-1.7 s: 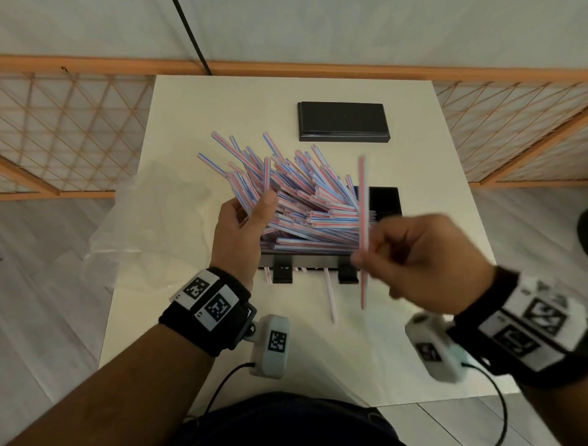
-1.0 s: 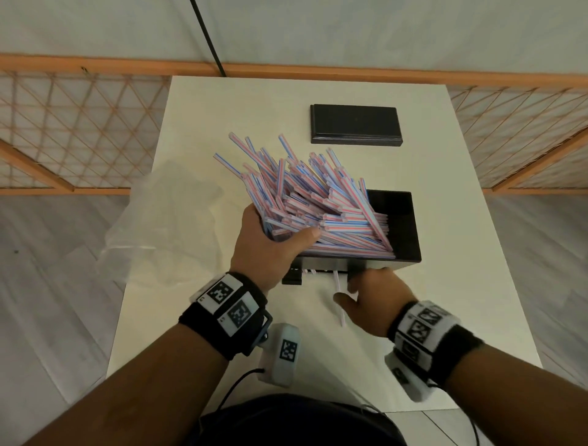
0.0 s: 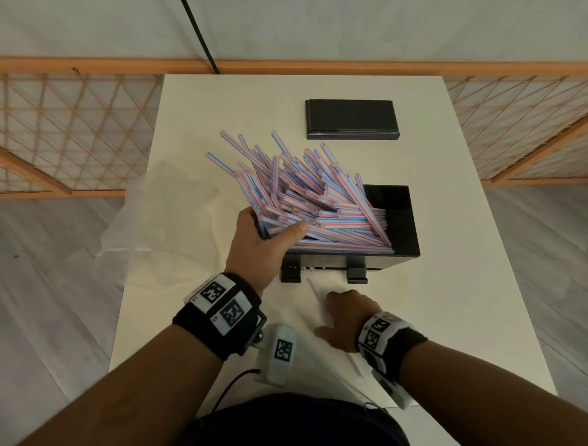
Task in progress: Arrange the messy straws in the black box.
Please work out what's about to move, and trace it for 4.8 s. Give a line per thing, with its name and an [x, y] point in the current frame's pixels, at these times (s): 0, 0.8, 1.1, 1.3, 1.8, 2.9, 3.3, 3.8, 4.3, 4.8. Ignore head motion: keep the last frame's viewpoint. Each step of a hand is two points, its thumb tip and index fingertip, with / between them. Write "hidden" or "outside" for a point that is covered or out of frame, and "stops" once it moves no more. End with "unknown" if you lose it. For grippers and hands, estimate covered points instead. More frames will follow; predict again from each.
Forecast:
single striped straw: [333, 324] [334, 295] [402, 185] [367, 198] [357, 197] hidden hidden hidden hidden hidden
single striped straw: [276, 275] [276, 275] [273, 273] [269, 268] [265, 267] [271, 304] [277, 314] [314, 245] [320, 221] [316, 218]
left hand: [298, 225]/[276, 212] [281, 247]/[267, 209] [272, 273]/[266, 260] [285, 271]/[273, 266] [284, 274]/[267, 268] [279, 330]/[275, 323] [281, 307]/[280, 307] [354, 272]/[356, 272] [308, 207]/[308, 206] [267, 183]/[256, 175]
right hand: [316, 329]/[333, 313] [341, 309]/[342, 302] [395, 203]/[405, 202] [377, 205]/[380, 197] [371, 239]/[376, 236] [368, 238]/[377, 243] [366, 239]/[375, 244] [379, 237]/[373, 240] [363, 240]/[375, 248] [330, 261]/[344, 242]

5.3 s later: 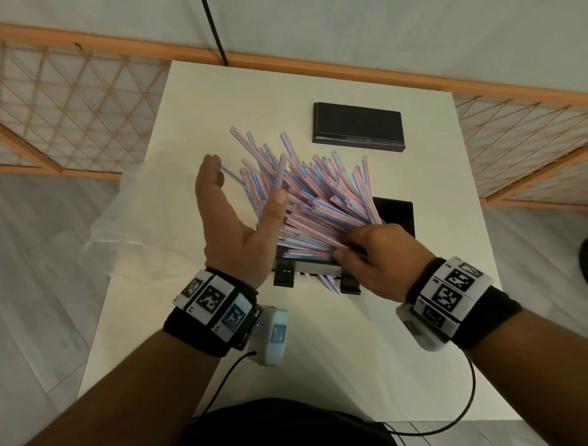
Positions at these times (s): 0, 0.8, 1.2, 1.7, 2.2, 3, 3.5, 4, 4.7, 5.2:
pile of pink and blue striped straws: [312, 204] [300, 195] [299, 192] [300, 194] [301, 192] [287, 194] [295, 192] [299, 194] [300, 195] [316, 200]
handful of striped straws: hidden hidden hidden hidden hidden hidden hidden [267, 191] [261, 180] [266, 178]
left hand: [275, 191]/[216, 163] [274, 185]/[251, 182] [260, 182]/[246, 180] [285, 182]/[249, 165] [291, 183]/[252, 170] [284, 183]/[255, 185] [277, 169]/[251, 172] [291, 160]/[238, 151] [277, 155]/[251, 138] [245, 112]/[257, 145]
right hand: [335, 251]/[351, 260] [321, 287]/[308, 246] [306, 278]/[290, 228] [294, 278]/[314, 259] [292, 277]/[323, 261] [313, 292]/[314, 234] [313, 285]/[329, 250] [294, 272]/[298, 216] [281, 272]/[298, 253] [310, 238]/[327, 239]

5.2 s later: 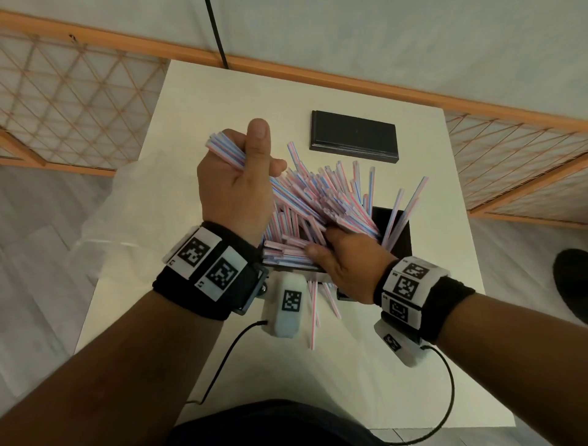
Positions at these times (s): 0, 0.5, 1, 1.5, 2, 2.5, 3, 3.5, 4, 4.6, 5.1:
pile of pink and blue striped straws: [322, 210] [327, 217] [327, 219] [357, 230] [357, 230] [357, 230] [325, 218] [322, 216] [320, 216] [313, 216] [314, 215]
handful of striped straws: [271, 186] [275, 180] [261, 150] [324, 195] [335, 217] hidden hidden hidden hidden hidden hidden
left hand: [254, 120]/[263, 153] [260, 106]/[286, 147] [257, 77]/[302, 125] [320, 109]/[335, 187] [356, 195]/[334, 160] [279, 167]/[230, 135] [276, 173]/[262, 185] [270, 165]/[265, 173] [300, 221]/[279, 195] [280, 202]/[270, 194] [289, 197]/[280, 158]
right hand: [308, 245]/[324, 247] [333, 258]/[338, 254] [327, 261]/[333, 258] [381, 269]/[378, 261] [390, 217]/[414, 212] [381, 200]/[398, 215] [413, 192]/[425, 206] [420, 200]/[441, 207] [397, 207]/[404, 204] [343, 238]/[352, 223] [320, 255]/[345, 199]

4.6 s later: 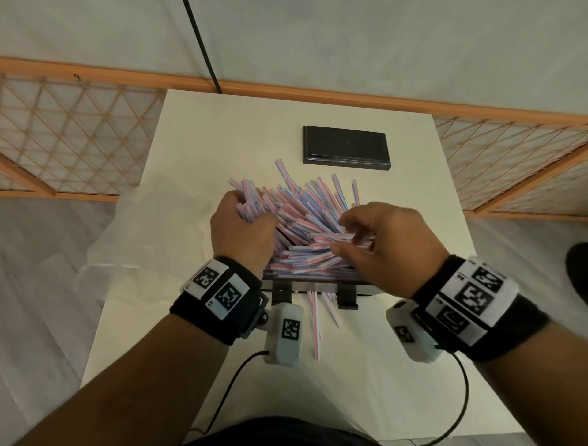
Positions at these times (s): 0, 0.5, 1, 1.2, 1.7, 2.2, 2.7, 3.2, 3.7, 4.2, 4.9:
pile of pink and blue striped straws: [301, 228] [304, 227] [292, 220] [286, 223] [293, 229] [287, 230] [291, 237] [291, 234] [296, 237] [303, 242] [301, 242]
small bunch of striped straws: [316, 325] [316, 325] [316, 325] [316, 325] [316, 325] [316, 325] [316, 325] [316, 325] [316, 325] [316, 325] [310, 338]
left hand: [272, 216]/[262, 209] [281, 211]/[269, 175] [268, 204]/[262, 191] [256, 195]/[237, 182] [278, 196]/[264, 184] [252, 194]/[253, 195] [236, 177]/[242, 190] [248, 192]/[242, 198] [269, 196]/[241, 197] [272, 203]/[241, 203] [268, 205]/[246, 202]
right hand: [334, 247]/[342, 233] [314, 265]/[336, 210] [304, 248]/[305, 206] [292, 262]/[309, 204] [293, 268]/[320, 224] [269, 265]/[294, 210] [328, 280]/[348, 262] [310, 287]/[327, 270] [329, 280]/[356, 268] [299, 308]/[331, 316] [300, 330]/[313, 346]

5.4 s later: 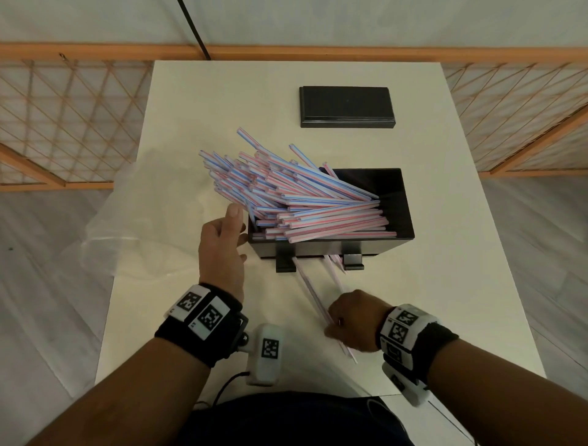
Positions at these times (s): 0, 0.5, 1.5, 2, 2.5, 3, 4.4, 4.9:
small bunch of striped straws: [323, 311] [329, 158] hidden hidden hidden hidden hidden hidden
small bunch of striped straws: [334, 267] [334, 267] [329, 264] [323, 264] [324, 266] [323, 277] [306, 298] [287, 283]
left hand: [229, 203]/[238, 214] [215, 179]/[236, 181] [282, 175]/[247, 164] [279, 175]/[254, 169] [275, 180]/[253, 168] [273, 178]/[250, 165] [222, 197]/[227, 193] [182, 189]/[209, 191]
right hand: [324, 328]/[343, 332] [348, 195]/[363, 199] [316, 263]/[333, 260] [318, 271]/[326, 281] [318, 274]/[327, 289] [310, 261]/[321, 268] [339, 308]/[356, 314] [281, 288]/[313, 293]

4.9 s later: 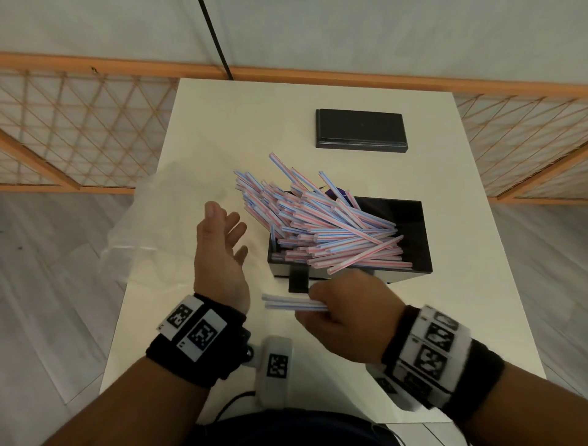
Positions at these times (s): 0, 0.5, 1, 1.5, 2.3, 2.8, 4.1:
pile of pink and blue striped straws: [319, 223] [306, 220] [312, 220] [315, 222] [329, 220] [320, 222] [314, 211]
left hand: [206, 205]/[229, 207] [255, 176]/[265, 188] [280, 218]/[266, 229] [240, 96]/[223, 120] [335, 221]/[309, 213] [258, 179]/[258, 192] [282, 184]/[280, 181]
right hand: [297, 308]/[327, 314] [318, 238]/[338, 228] [336, 259]/[363, 201] [332, 247]/[357, 198] [350, 261]/[369, 256] [335, 267]/[354, 256] [302, 270]/[316, 249]

